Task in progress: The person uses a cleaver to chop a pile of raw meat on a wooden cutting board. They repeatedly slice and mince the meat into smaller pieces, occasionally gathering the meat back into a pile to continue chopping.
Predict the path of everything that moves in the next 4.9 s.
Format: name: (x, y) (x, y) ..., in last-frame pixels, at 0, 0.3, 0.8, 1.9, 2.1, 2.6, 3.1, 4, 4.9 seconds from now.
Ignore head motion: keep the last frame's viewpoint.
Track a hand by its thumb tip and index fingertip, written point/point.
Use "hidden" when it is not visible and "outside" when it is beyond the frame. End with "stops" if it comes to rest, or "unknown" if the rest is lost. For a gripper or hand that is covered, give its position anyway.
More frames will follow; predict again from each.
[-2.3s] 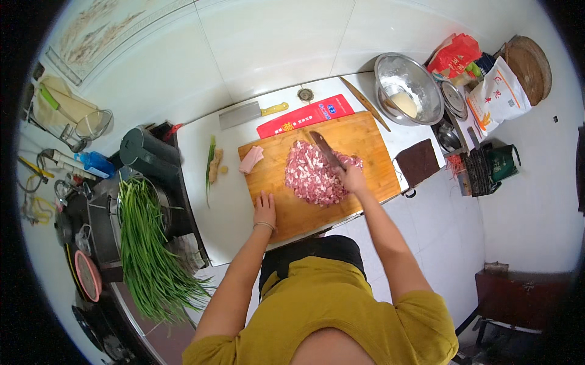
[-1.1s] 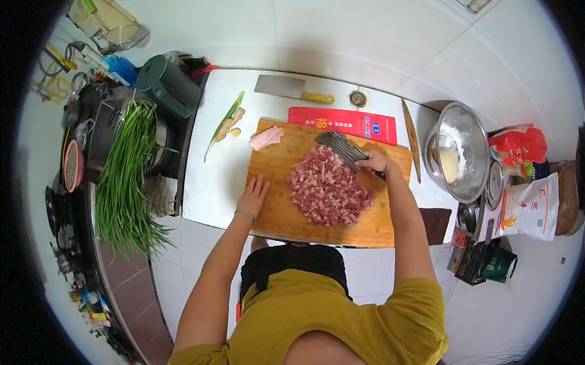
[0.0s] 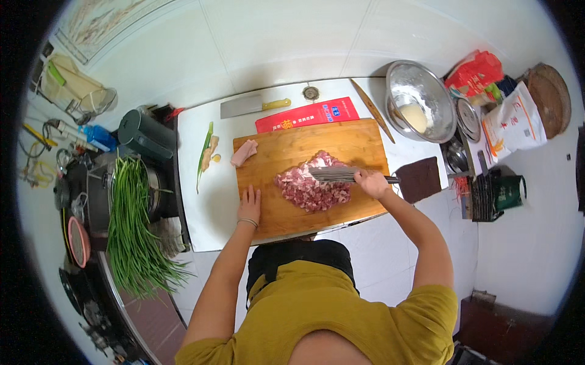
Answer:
dark cleaver with black handle: (336, 174) (365, 163) (316, 165) (311, 161) (302, 173) (301, 160) (290, 174) (281, 169) (276, 182)
left hand: (255, 207)/(258, 190) (259, 207)/(260, 189) (259, 224)/(259, 189) (259, 205)/(262, 189) stops
right hand: (363, 180)/(361, 176) (368, 187)/(372, 189) (320, 187)/(327, 191) (312, 188)/(316, 193) (306, 192)/(313, 195) (305, 186)/(311, 189) (295, 191)/(302, 192) (288, 198)/(297, 196) (284, 202)/(292, 203)

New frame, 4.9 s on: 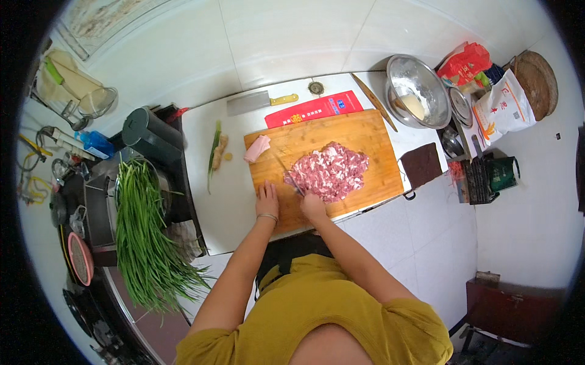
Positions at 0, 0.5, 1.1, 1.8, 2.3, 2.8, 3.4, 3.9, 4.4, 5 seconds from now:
dark cleaver with black handle: (289, 175) (289, 169) (285, 175) (288, 173) (291, 162) (297, 176) (300, 166) (291, 178) (295, 167) (298, 174)

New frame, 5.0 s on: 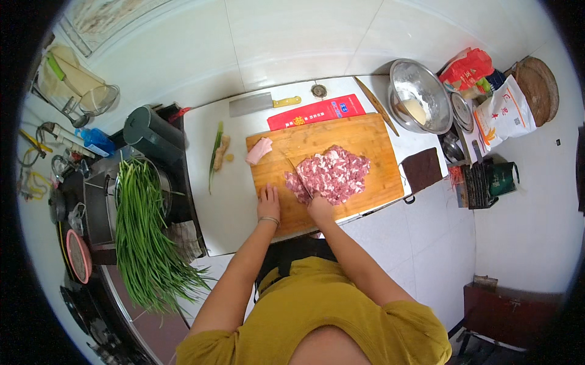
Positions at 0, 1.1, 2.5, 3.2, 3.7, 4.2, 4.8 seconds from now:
dark cleaver with black handle: (299, 177) (319, 175) (318, 156) (319, 170) (317, 190) (350, 147) (323, 172)
left hand: (275, 205)/(274, 188) (275, 204)/(274, 188) (275, 207)/(274, 189) (272, 206)/(273, 189) (272, 209)/(271, 188) (271, 210)/(271, 187) (274, 222)/(271, 187)
right hand: (309, 195)/(316, 196) (322, 187)/(327, 186) (322, 182)/(326, 185) (325, 195)/(330, 198) (332, 204)/(337, 201) (353, 173)/(354, 174) (333, 183)/(336, 186)

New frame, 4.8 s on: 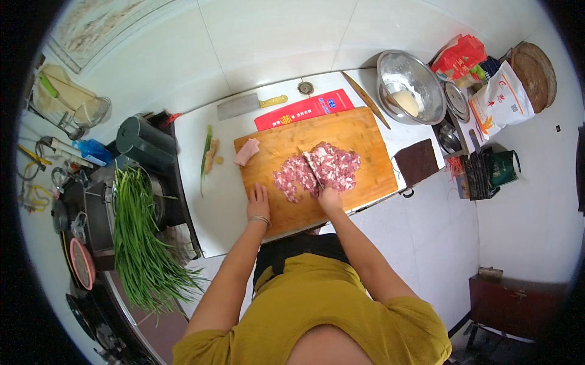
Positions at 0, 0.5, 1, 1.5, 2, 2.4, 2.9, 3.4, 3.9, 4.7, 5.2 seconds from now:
dark cleaver with black handle: (312, 170) (313, 153) (327, 145) (325, 164) (327, 155) (326, 153) (335, 142) (320, 164) (320, 154) (316, 148) (324, 148)
left hand: (267, 222)/(262, 187) (266, 218)/(261, 187) (264, 215)/(262, 187) (264, 211)/(262, 187) (265, 221)/(262, 187) (263, 211)/(262, 187) (266, 214)/(263, 188) (263, 203)/(263, 187) (264, 211)/(261, 188) (265, 210)/(262, 187) unknown
right hand: (323, 180)/(326, 183) (319, 174)/(325, 176) (327, 171)/(332, 173) (329, 175)/(335, 176) (334, 171)/(342, 173) (335, 172)/(339, 173) (337, 167)/(340, 169) (329, 178)/(334, 180) (329, 172)/(334, 171) stops

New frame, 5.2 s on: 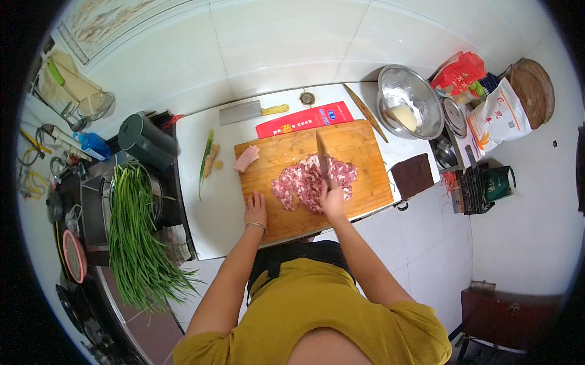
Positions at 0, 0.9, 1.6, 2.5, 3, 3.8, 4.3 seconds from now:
dark cleaver with black handle: (323, 159) (318, 167) (310, 179) (342, 155) (345, 161) (322, 176) (328, 164)
right hand: (324, 182)/(328, 181) (326, 188)/(332, 190) (321, 196)/(326, 198) (340, 185)/(345, 179) (338, 189)/(342, 189) (331, 191)/(334, 194) (334, 185)/(338, 190)

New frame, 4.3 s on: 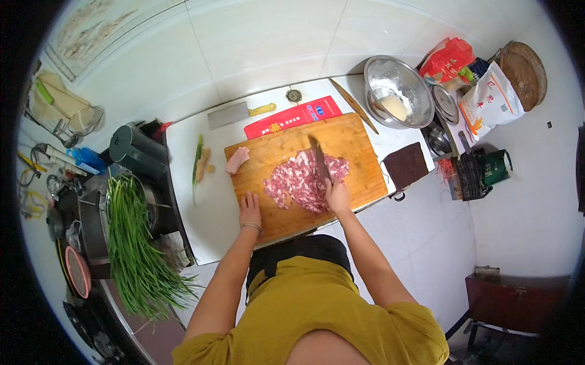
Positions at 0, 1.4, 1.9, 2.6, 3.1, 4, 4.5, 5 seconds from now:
dark cleaver with black handle: (320, 160) (335, 173) (335, 158) (325, 166) (342, 145) (319, 172) (321, 162) (340, 147)
right hand: (327, 180)/(331, 186) (342, 185)/(344, 189) (339, 177)/(342, 181) (332, 182)/(335, 184) (341, 170)/(341, 174) (328, 184)/(332, 187) (329, 179)/(333, 183) (342, 174)/(340, 176)

